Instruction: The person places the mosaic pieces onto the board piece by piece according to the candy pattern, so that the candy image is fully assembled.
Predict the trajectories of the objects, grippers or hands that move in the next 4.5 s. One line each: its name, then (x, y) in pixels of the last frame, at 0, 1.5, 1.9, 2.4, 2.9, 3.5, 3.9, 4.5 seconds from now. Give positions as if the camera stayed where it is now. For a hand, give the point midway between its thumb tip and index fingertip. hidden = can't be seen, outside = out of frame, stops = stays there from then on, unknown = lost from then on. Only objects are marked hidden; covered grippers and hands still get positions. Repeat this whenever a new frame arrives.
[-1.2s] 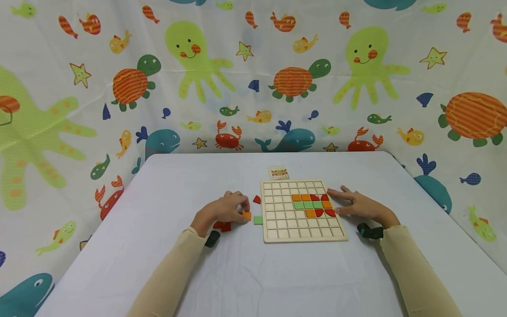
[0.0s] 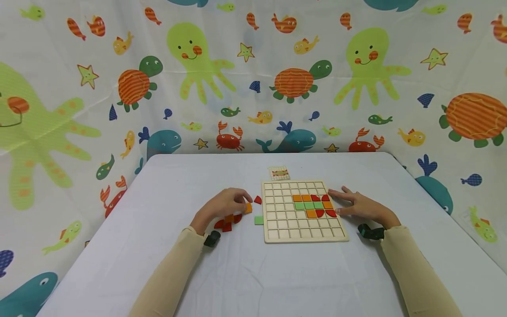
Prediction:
orange square mosaic tile: (248, 208) (273, 196) (283, 198) (295, 200) (299, 207) (300, 213) stops
left hand: (244, 206) (266, 193) (277, 194) (289, 198) (294, 205) (296, 209) (297, 210) (292, 202)

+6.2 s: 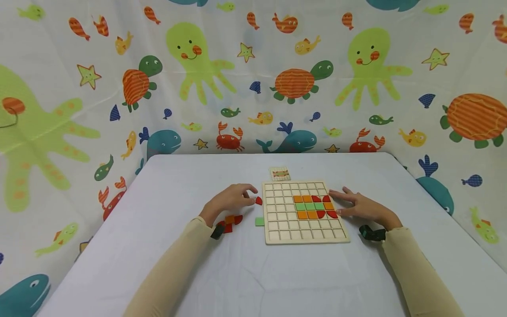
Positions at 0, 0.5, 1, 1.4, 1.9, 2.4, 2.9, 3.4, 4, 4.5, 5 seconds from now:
red quarter-circle mosaic tile: (258, 201) (259, 200) (254, 197) (252, 190) (267, 193) (279, 195) (282, 194) (287, 189) (289, 195) stops
left hand: (251, 200) (255, 203) (251, 201) (250, 195) (263, 189) (275, 191) (279, 190) (282, 191) (283, 195) stops

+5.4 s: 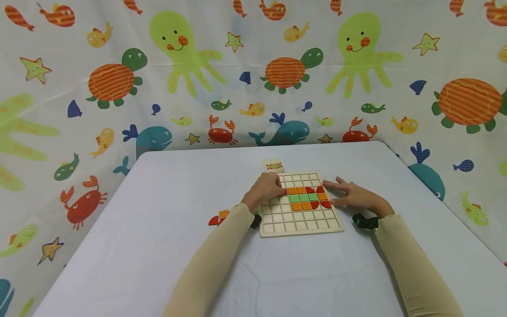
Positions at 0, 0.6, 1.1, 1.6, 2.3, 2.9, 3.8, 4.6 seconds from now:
green square mosaic tile: (254, 215) (254, 215) (254, 215) (254, 215) (254, 215) (254, 215) (252, 212) (254, 193)
left hand: (278, 193) (278, 191) (276, 178) (258, 171) (250, 189) (248, 212) (246, 213) (250, 192)

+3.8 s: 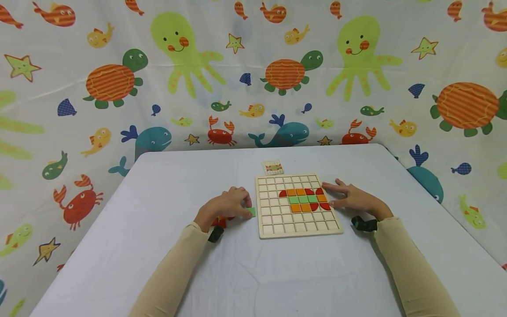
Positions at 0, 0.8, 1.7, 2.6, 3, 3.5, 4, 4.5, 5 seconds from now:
green square mosaic tile: (251, 212) (253, 193) (269, 170) (280, 187) (283, 194) (284, 191) (286, 192) (283, 197) (284, 198)
left hand: (245, 214) (249, 192) (261, 169) (274, 186) (276, 193) (277, 189) (280, 190) (277, 194) (278, 195)

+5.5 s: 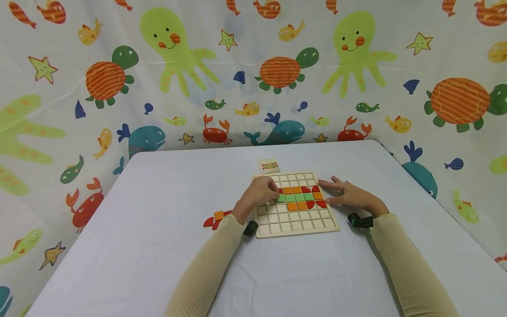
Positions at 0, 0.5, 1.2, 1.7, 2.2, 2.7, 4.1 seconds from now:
left hand: (274, 196) (274, 196) (275, 196) (274, 190) (270, 174) (247, 171) (222, 218)

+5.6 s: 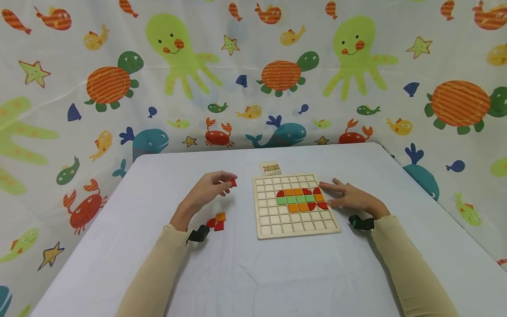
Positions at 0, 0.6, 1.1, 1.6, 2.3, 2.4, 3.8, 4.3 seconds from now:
red quarter-circle mosaic tile: (233, 183) (250, 170) (262, 180) (272, 182) (281, 198) (282, 199) (284, 208) (284, 208)
left hand: (228, 181) (243, 167) (256, 177) (266, 179) (274, 195) (275, 197) (279, 205) (279, 206)

